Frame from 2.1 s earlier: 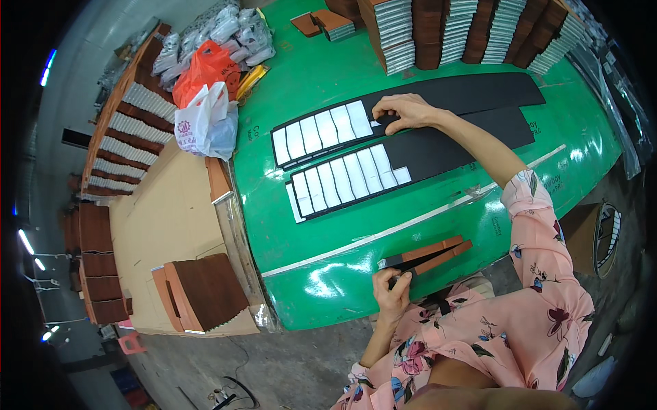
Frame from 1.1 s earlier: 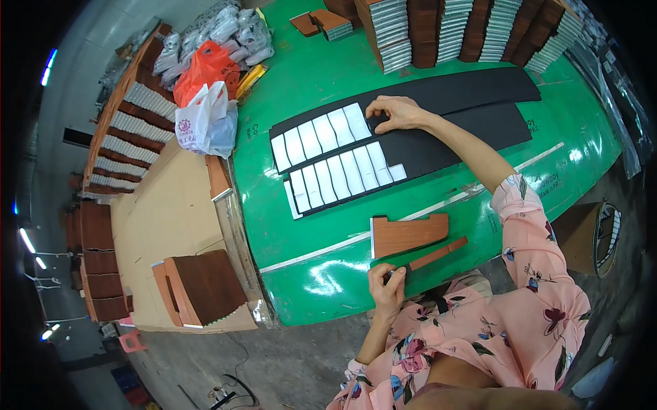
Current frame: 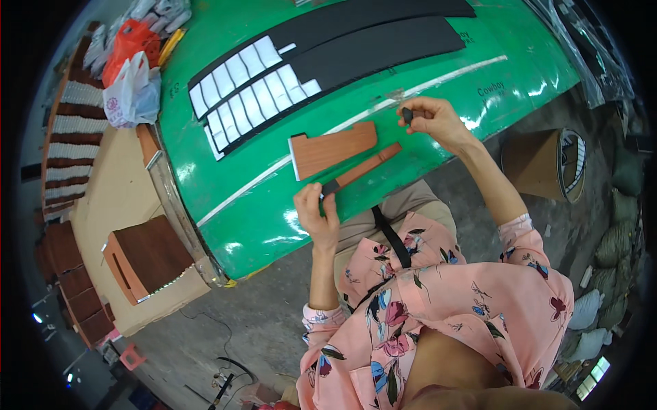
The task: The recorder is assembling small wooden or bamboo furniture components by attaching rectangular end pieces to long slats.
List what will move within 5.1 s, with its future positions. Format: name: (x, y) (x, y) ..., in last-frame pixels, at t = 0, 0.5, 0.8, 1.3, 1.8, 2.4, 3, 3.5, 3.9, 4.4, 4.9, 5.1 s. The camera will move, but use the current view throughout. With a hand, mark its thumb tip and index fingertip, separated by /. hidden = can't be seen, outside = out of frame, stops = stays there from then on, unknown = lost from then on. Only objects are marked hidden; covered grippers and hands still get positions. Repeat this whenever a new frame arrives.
small black foam pad: (408, 116) (401, 152) (394, 157) (392, 157) (390, 158) (394, 155) stops
small black foam pad: hidden hidden hidden hidden hidden hidden hidden hidden hidden (297, 54) (296, 56) (297, 35)
left hand: (330, 193)/(319, 183) (385, 191)/(381, 174) (384, 180)/(379, 164) (380, 179)/(381, 167) unknown
right hand: (407, 123)/(398, 110) (402, 161)/(394, 147) (400, 164)/(393, 150) unknown

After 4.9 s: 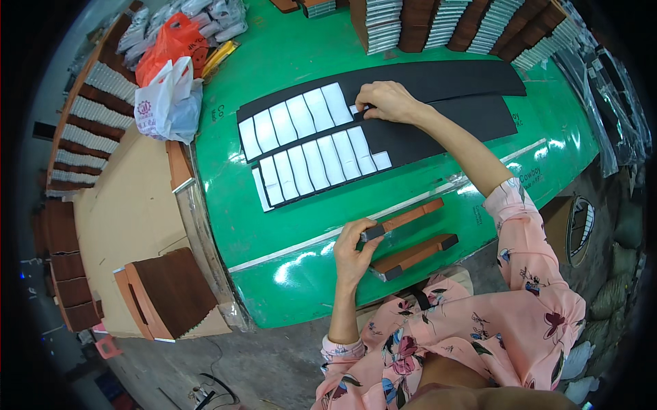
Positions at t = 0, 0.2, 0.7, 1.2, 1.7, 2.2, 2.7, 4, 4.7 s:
small black foam pad: (361, 113) (369, 91) (425, 135) (441, 204) (435, 204) (434, 204) stops
right hand: (367, 116)/(363, 107) (364, 102)/(368, 96) (419, 147)/(421, 134) (444, 211)/(439, 195) (438, 211)/(435, 198) unknown

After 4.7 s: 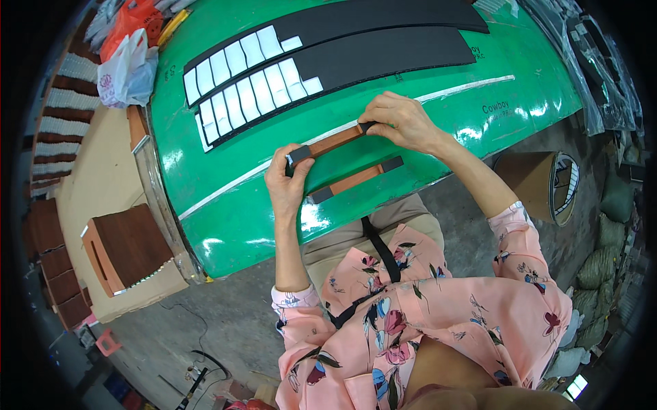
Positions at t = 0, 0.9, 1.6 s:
brown wooden furniture leg: (331, 142) (332, 139) (347, 161)
small black foam pad: (368, 126) (368, 122) (383, 143)
left hand: (312, 159)/(300, 150) (309, 157)/(298, 147) (289, 212)/(294, 159)
right hand: (370, 135)/(364, 120) (393, 118)/(379, 91) (407, 142)/(387, 126)

